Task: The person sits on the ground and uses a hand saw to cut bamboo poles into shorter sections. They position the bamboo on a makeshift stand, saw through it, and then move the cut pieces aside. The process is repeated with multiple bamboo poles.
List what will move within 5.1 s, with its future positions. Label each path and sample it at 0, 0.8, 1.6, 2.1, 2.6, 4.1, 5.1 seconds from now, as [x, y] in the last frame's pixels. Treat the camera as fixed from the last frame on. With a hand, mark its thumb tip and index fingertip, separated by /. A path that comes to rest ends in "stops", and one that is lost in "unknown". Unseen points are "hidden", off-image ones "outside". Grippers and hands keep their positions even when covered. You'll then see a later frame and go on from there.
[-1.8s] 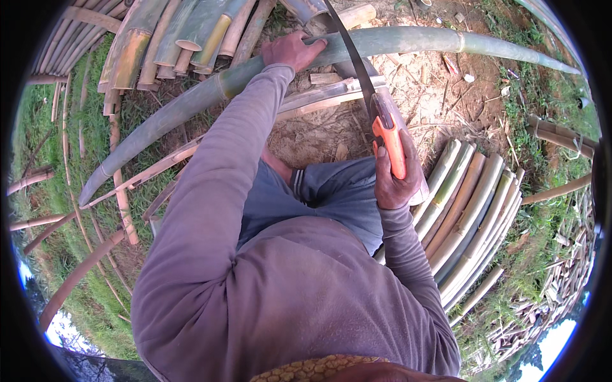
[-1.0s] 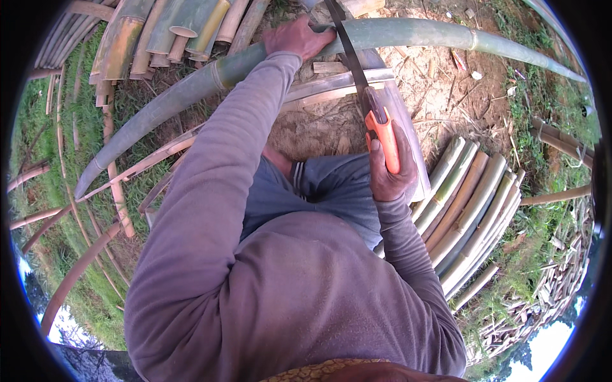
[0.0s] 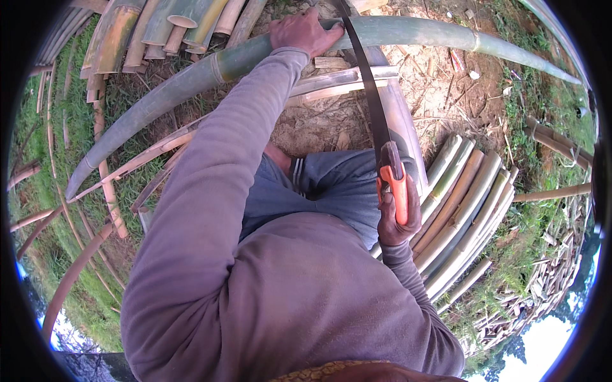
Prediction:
hand saw with orange handle: [384, 143] [378, 59] [386, 146] [381, 118] [377, 89] [365, 50] [364, 53]
left hand: [342, 30]/[313, 18] [267, 70]/[264, 36] [269, 69]/[265, 38] [269, 67]/[266, 39] [269, 65]/[266, 36] [237, 98]/[239, 77] [228, 136]/[210, 119]
right hand: [386, 192]/[409, 173] [385, 101]/[401, 88] [385, 192]/[393, 184] [383, 169]/[388, 160] [381, 134]/[388, 128] [365, 89]/[372, 92] [364, 90]/[371, 91]

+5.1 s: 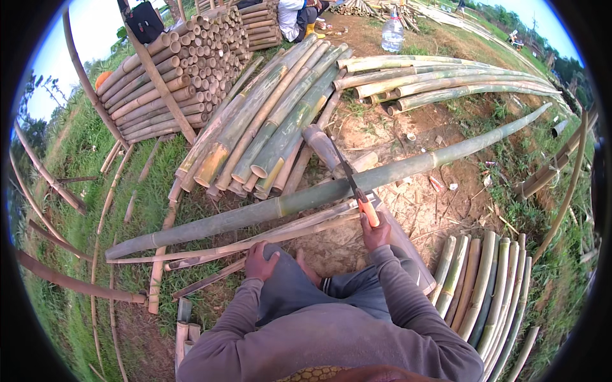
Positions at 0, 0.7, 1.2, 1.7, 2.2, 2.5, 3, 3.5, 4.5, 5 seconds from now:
hand saw with orange handle: [359, 193] [358, 192] [368, 199] [374, 196] [380, 181] [381, 176] [392, 189] [382, 176] [378, 168] [389, 196]
thick green bamboo pole: [282, 206] [282, 206] [284, 208] [287, 212] [296, 202] stops
left hand: [277, 255]/[265, 243] [264, 242]/[251, 235] [217, 217]/[226, 227] [224, 214]/[230, 216] [244, 206]/[238, 215] [336, 196]/[328, 171] [335, 200]/[328, 182] stops
right hand: [363, 215]/[367, 216] [363, 214]/[369, 218] [379, 218]/[381, 217] [381, 221]/[384, 221] [390, 196]/[395, 189] [391, 188]/[394, 184] [405, 204]/[407, 198] [391, 188]/[395, 183] [387, 177]/[388, 175] [400, 213]/[406, 206]

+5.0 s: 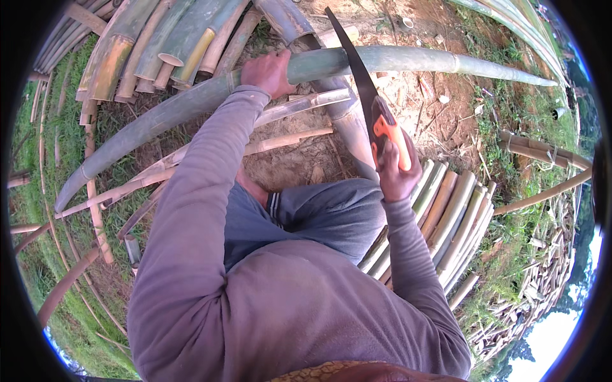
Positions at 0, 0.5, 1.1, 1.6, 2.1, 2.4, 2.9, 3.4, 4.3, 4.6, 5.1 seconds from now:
hand saw with orange handle: [376, 107] [387, 161] [384, 157] [365, 76] [390, 114] [377, 81] [400, 143] [404, 157] [359, 52] [402, 149] [393, 124]
thick green bamboo pole: [231, 84] [231, 86] [230, 85] [219, 87] [217, 93] [219, 94] [216, 98] [216, 97] [220, 95] [216, 101] [214, 99]
left hand: [292, 89]/[284, 61] [289, 88]/[282, 61] [289, 87]/[282, 60] [266, 94]/[260, 63] [263, 96]/[257, 70] [267, 97]/[262, 66] [263, 98]/[260, 72] [264, 98]/[258, 70] [267, 95]/[264, 70] [264, 98]/[260, 74] [262, 97]/[258, 73]
right hand: [390, 141]/[396, 127] [400, 205]/[405, 185] [395, 190]/[402, 170] [374, 112]/[383, 100] [403, 155]/[407, 147] [390, 107]/[393, 107] [417, 184]/[418, 170] [421, 199]/[424, 182] [371, 63]/[377, 67] [428, 191]/[429, 177] [414, 161]/[416, 151]

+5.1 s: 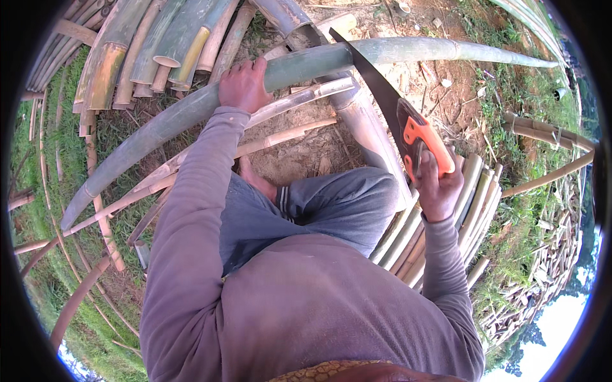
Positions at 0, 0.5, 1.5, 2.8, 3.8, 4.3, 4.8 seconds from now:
hand saw with orange handle: [403, 115] [382, 82] [359, 46] [385, 138] [363, 62] stops
right hand: [425, 152]/[426, 141] [396, 109]/[397, 106] [370, 70]/[376, 72] [394, 169]/[398, 162] [371, 93]/[377, 95] [368, 90]/[374, 91] [367, 87]/[373, 89]

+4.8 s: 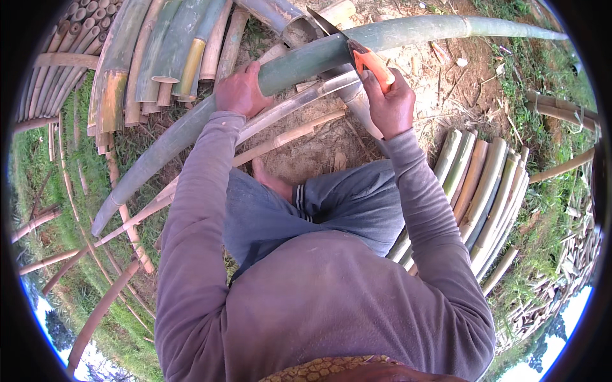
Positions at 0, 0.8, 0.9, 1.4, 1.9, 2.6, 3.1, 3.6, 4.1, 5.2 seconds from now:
hand saw with orange handle: [354, 49] [350, 46] [349, 44] [357, 46] [412, 33] [405, 87] [417, 95] [401, 79] [356, 53] [442, 137]
thick green bamboo pole: [214, 105] [210, 99] [208, 101] [213, 112] [218, 111] [216, 115] [219, 120] [216, 125] [226, 129] [224, 109]
left hand: [268, 97]/[256, 71] [259, 88]/[249, 62] [259, 88]/[249, 62] [267, 100]/[254, 74] [267, 105]/[253, 76] [262, 101]/[252, 72] [263, 109]/[257, 93] [269, 111]/[249, 87] [275, 113]/[256, 89] [201, 133]/[172, 132]
right hand: [364, 74]/[373, 76] [358, 82]/[365, 78] [358, 77]/[365, 77] [361, 66]/[369, 75] [413, 14]/[412, 12] [425, 137]/[430, 131] [437, 144]/[439, 140] [420, 138]/[430, 127] [376, 72]/[395, 73] [427, 177]/[436, 169]

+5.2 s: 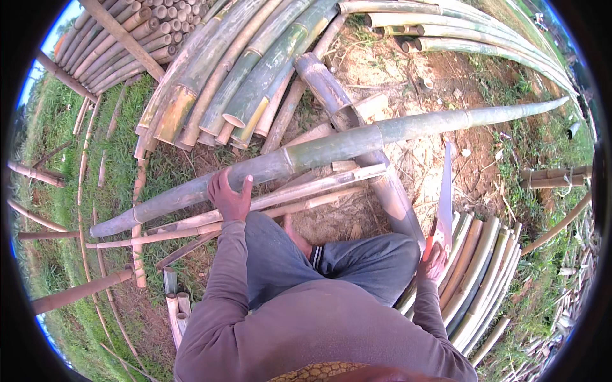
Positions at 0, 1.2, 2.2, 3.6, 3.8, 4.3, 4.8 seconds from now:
thick green bamboo pole: [273, 165] [274, 189] [264, 208] [205, 91] [210, 73] [226, 58] [226, 54]
left hand: [247, 179]/[222, 169] [210, 206]/[232, 191] [155, 287]/[169, 255] [148, 294]/[150, 292] [145, 246]/[146, 245] [183, 138]/[183, 134] [232, 191]/[226, 184]
right hand: [427, 250]/[436, 243] [356, 192]/[336, 166] [421, 145]/[387, 126] [281, 113]/[283, 103] [331, 187]/[336, 178] [368, 244]/[379, 230] [364, 243]/[376, 231]

